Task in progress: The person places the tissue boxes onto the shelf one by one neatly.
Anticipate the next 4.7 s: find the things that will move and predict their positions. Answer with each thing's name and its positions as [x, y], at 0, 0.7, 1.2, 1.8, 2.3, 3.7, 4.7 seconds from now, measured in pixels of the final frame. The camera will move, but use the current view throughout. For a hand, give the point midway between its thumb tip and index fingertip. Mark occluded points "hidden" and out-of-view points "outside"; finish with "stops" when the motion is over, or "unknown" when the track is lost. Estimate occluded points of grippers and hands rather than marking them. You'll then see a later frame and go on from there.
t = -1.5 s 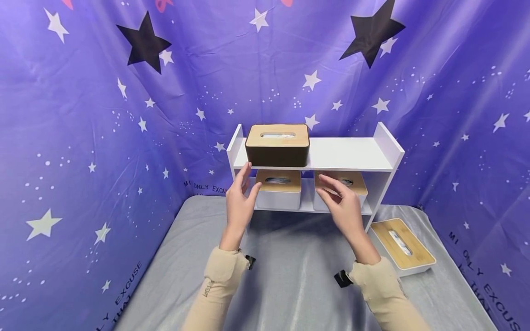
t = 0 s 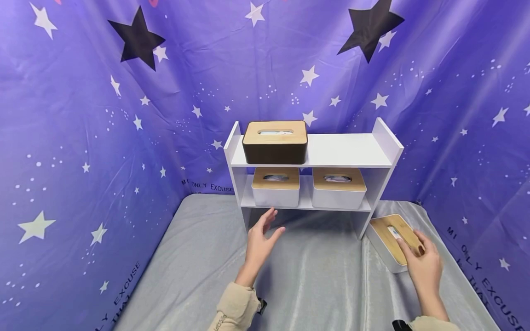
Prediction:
white tissue box with wooden lid: [396, 242] [399, 243] [399, 246] [388, 259] [355, 259] [361, 161] [350, 145]
left hand: [283, 219] [286, 228] [291, 233] [302, 239] [323, 247] [329, 167] [324, 157]
right hand: [413, 235] [424, 261] [424, 262] [421, 271] [388, 268] [411, 163] [396, 149]

